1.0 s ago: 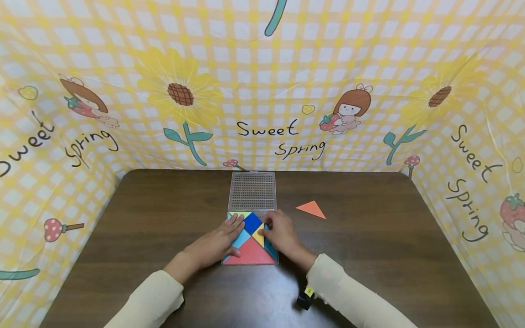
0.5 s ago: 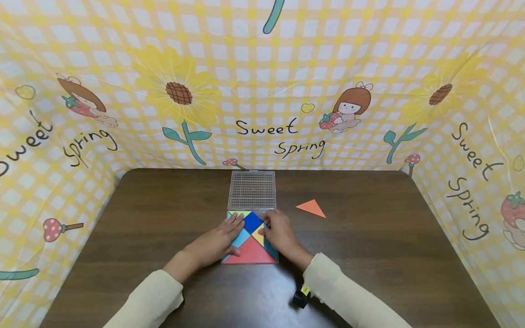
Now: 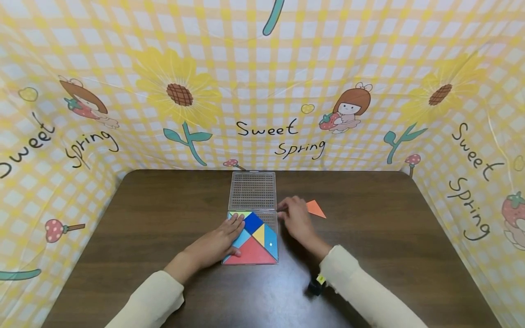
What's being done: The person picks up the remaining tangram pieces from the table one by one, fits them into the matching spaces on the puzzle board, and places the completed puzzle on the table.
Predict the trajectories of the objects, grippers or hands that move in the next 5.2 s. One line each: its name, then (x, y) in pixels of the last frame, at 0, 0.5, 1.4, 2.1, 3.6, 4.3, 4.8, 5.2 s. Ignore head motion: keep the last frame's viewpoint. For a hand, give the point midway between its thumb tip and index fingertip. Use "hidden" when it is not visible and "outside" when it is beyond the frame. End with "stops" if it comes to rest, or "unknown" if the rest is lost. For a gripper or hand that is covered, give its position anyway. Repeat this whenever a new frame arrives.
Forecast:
orange triangle tangram piece: (313, 208) (310, 207) (316, 194) (308, 186) (270, 202) (268, 215) stops
right hand: (271, 209) (300, 206) (309, 191) (301, 183) (262, 199) (258, 211) stops

